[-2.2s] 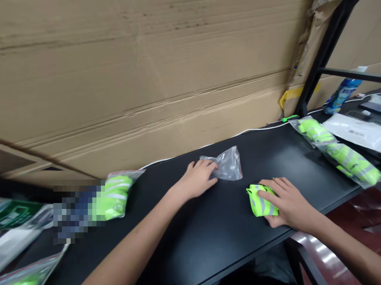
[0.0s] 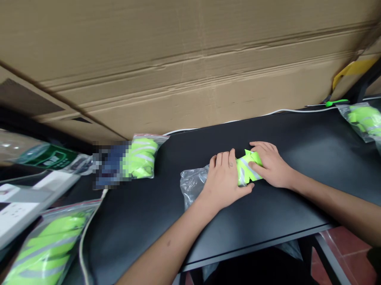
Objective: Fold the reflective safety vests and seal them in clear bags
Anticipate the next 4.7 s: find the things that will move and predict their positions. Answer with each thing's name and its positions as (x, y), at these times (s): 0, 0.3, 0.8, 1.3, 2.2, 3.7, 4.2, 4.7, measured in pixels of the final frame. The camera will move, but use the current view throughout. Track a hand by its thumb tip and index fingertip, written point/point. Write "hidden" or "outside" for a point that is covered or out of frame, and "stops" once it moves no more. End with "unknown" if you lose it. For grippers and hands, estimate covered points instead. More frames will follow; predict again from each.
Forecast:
folded neon reflective vest: (246, 169) (248, 169) (245, 164) (241, 164) (214, 163) (246, 187) (243, 187) (251, 179)
clear zip bag: (199, 184) (199, 182) (199, 176) (203, 167) (211, 163) (242, 184) (240, 185) (247, 176)
left hand: (251, 183)/(237, 152) (252, 182)/(239, 149) (256, 175)/(236, 138) (255, 171)/(239, 138) (226, 164)/(225, 147) unknown
right hand: (250, 162)/(249, 156) (250, 165)/(251, 157) (239, 165)/(237, 152) (247, 165)/(235, 148) (223, 166)/(218, 164) (244, 148)/(243, 153) (248, 150)/(244, 151) (254, 139)/(255, 144)

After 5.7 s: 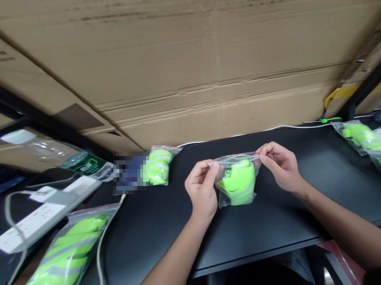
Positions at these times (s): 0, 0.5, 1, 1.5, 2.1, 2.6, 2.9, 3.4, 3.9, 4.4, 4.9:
folded neon reflective vest: (239, 182) (239, 187) (242, 192) (244, 196) (252, 208) (258, 207) (257, 210) (256, 187) (247, 154) (320, 123) (324, 134)
clear zip bag: (238, 179) (237, 184) (240, 188) (242, 193) (250, 203) (256, 204) (256, 206) (252, 184) (240, 152) (317, 121) (321, 132)
left hand: (217, 164)/(216, 165) (214, 165)/(218, 167) (223, 169)/(225, 171) (234, 172)/(235, 173) (248, 177)/(247, 178) (243, 177)/(248, 181) (237, 172)/(241, 175) (242, 170)/(238, 164) (237, 167)/(231, 158) (244, 178)/(245, 179) (226, 172)/(230, 172)
right hand: (260, 156)/(259, 158) (257, 160)/(255, 162) (255, 165)/(254, 169) (250, 170)/(252, 173) (249, 177)/(250, 180) (264, 174)/(262, 176) (267, 158)/(263, 165) (252, 151)/(250, 159) (248, 168)/(241, 151) (324, 134)/(324, 124) (316, 139)/(328, 132)

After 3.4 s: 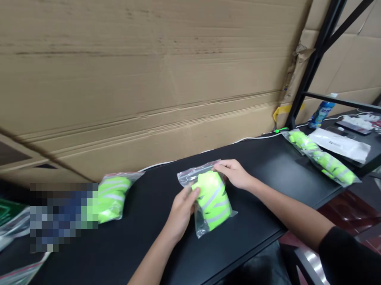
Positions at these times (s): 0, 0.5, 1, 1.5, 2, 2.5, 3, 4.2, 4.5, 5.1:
folded neon reflective vest: (213, 199) (205, 170) (273, 133) (280, 141) (203, 187) (170, 223) outside hidden hidden outside
clear zip bag: (209, 197) (198, 168) (271, 132) (278, 140) (202, 185) (174, 217) outside hidden hidden outside
neon reflective vest with black buckle: (335, 167) (335, 167) (335, 167) (335, 167) (335, 167) (335, 167) (335, 167) (335, 167) (311, 164) (190, 170)
clear zip bag with red strip: (333, 167) (333, 167) (333, 167) (333, 167) (333, 167) (333, 167) (333, 167) (333, 167) (305, 161) (186, 177)
left hand: (202, 186)/(204, 181) (199, 184)/(197, 176) (209, 193)/(212, 195) (189, 191)/(194, 190) (212, 194)/(193, 182) (176, 237)/(163, 210) outside unknown
right hand: (212, 165)/(213, 174) (214, 183)/(204, 167) (276, 142)/(275, 134) (273, 146)/(281, 139) (230, 179)/(223, 172) (229, 197)/(221, 197) (230, 195)/(225, 196) (310, 155)/(331, 145) (306, 178)/(305, 168) (202, 195)/(204, 193)

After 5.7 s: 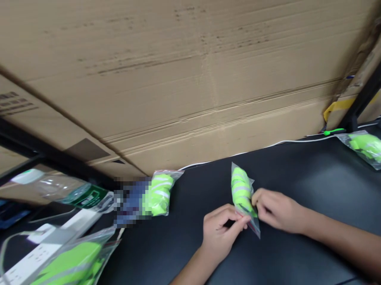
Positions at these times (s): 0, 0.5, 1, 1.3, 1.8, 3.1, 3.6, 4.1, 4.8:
neon reflective vest with black buckle: (242, 191) (240, 187) (242, 184) (244, 193) (240, 196) (255, 208) (257, 193) (254, 202) (255, 226)
clear zip bag with red strip: (243, 198) (242, 191) (244, 183) (242, 192) (237, 196) (250, 210) (240, 197) (196, 168) (216, 173)
right hand: (258, 205)/(259, 213) (251, 217)/(254, 220) (267, 171)/(268, 174) (266, 169)/(267, 176) (264, 187)/(258, 178) (257, 220)/(251, 201) (261, 195)/(254, 183) (259, 206)/(252, 183) (257, 179)/(256, 168)

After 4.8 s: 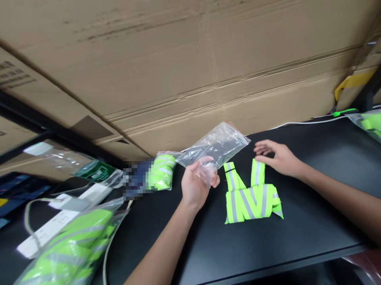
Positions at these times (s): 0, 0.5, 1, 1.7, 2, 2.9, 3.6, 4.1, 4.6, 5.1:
neon reflective vest with black buckle: (252, 199) (252, 199) (255, 197) (248, 175) (253, 197) (256, 197) (254, 191) (262, 205) (252, 212) (258, 209)
clear zip bag with red strip: (214, 148) (252, 137) (312, 131) stops
left hand: (201, 160)/(212, 159) (241, 181)/(237, 165) (255, 210)/(246, 196) (247, 195)/(245, 188) (246, 211)/(244, 198) (250, 224)/(251, 209) (237, 215)/(245, 209) (264, 239)/(263, 221) (228, 245)/(198, 201) (203, 242)/(186, 213)
right hand: (256, 156)/(256, 147) (280, 129)/(283, 126) unknown

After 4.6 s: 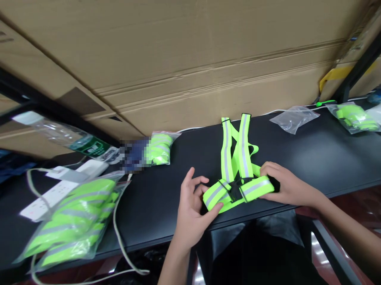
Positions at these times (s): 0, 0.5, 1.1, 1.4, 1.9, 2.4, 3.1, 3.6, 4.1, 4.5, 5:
neon reflective vest with black buckle: (238, 178) (243, 176) (239, 167) (237, 172) (239, 173) (240, 175) (236, 182) stops
left hand: (218, 199)/(194, 168) (198, 198)/(183, 178) (264, 186)/(258, 168) (260, 197)/(255, 176) (260, 204)/(258, 181) (259, 207)/(260, 177) (227, 148)/(230, 142) (230, 149)/(231, 141) (231, 149)/(231, 140) (238, 197)/(232, 170) (238, 208)/(239, 188)
right hand: (263, 195)/(262, 183) (299, 161)/(308, 156) (250, 161)/(243, 147) (250, 171)/(243, 156) (245, 167)/(242, 157) (240, 148)/(236, 136) (230, 119)/(229, 116) (233, 121)/(232, 116) (229, 135)/(227, 127) (257, 189)/(247, 179) (255, 196)/(246, 191)

